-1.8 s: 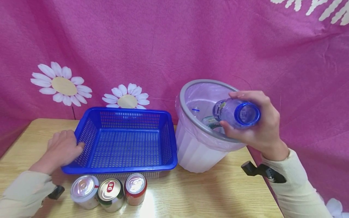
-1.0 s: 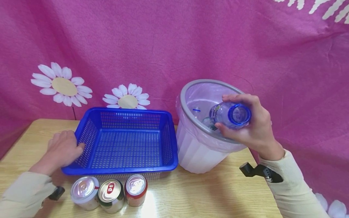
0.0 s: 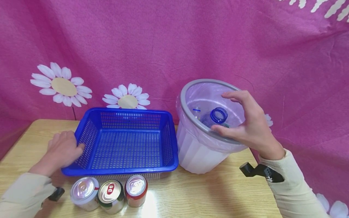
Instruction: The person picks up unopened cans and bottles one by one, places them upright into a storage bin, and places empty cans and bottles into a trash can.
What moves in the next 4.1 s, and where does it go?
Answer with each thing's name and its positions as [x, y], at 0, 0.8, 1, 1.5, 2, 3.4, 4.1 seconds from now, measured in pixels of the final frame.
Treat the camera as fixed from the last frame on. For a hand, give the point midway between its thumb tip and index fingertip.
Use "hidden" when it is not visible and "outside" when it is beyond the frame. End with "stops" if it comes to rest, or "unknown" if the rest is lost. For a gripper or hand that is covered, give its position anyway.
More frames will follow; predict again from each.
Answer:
right hand: [217, 112] [223, 109] [224, 109] [225, 111] [224, 114] [206, 135] [189, 149]

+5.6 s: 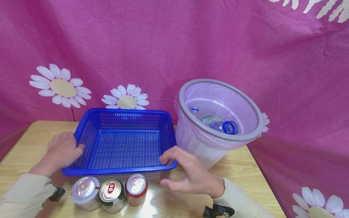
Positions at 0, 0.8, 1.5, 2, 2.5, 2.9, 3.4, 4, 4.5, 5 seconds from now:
right hand: [164, 168] [157, 177] [154, 179] [150, 181] [146, 181] [143, 181] [138, 182] [132, 185] stops

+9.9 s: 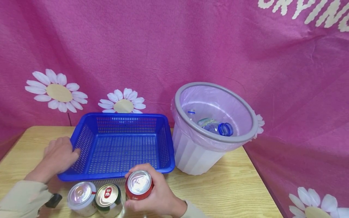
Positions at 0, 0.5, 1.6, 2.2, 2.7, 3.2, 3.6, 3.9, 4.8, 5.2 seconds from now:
red soda can: [139, 187] [140, 181] [149, 163] [152, 155] [155, 151] [157, 148] stops
right hand: [133, 185] [134, 179] [143, 161] [146, 153] [149, 148] [151, 144] stops

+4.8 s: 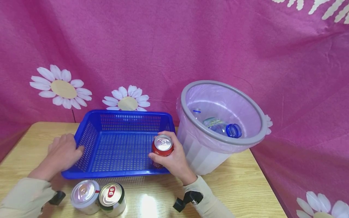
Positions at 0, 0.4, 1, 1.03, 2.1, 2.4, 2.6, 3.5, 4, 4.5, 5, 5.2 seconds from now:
red soda can: [162, 148] [162, 148] [159, 149] [159, 149] [156, 152] [155, 152] [154, 153] [154, 153] [154, 153] stops
right hand: [158, 143] [157, 143] [155, 146] [155, 146] [153, 150] [153, 151] [152, 151] [152, 148] [152, 148] [152, 147] [152, 149] [151, 150]

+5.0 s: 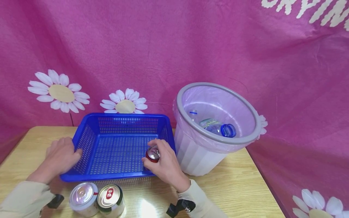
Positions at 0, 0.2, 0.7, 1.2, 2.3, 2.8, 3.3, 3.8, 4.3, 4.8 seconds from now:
right hand: [150, 150] [149, 151] [144, 158] [136, 170] [125, 189] [120, 189] [117, 192] [112, 195] [108, 196] [107, 197]

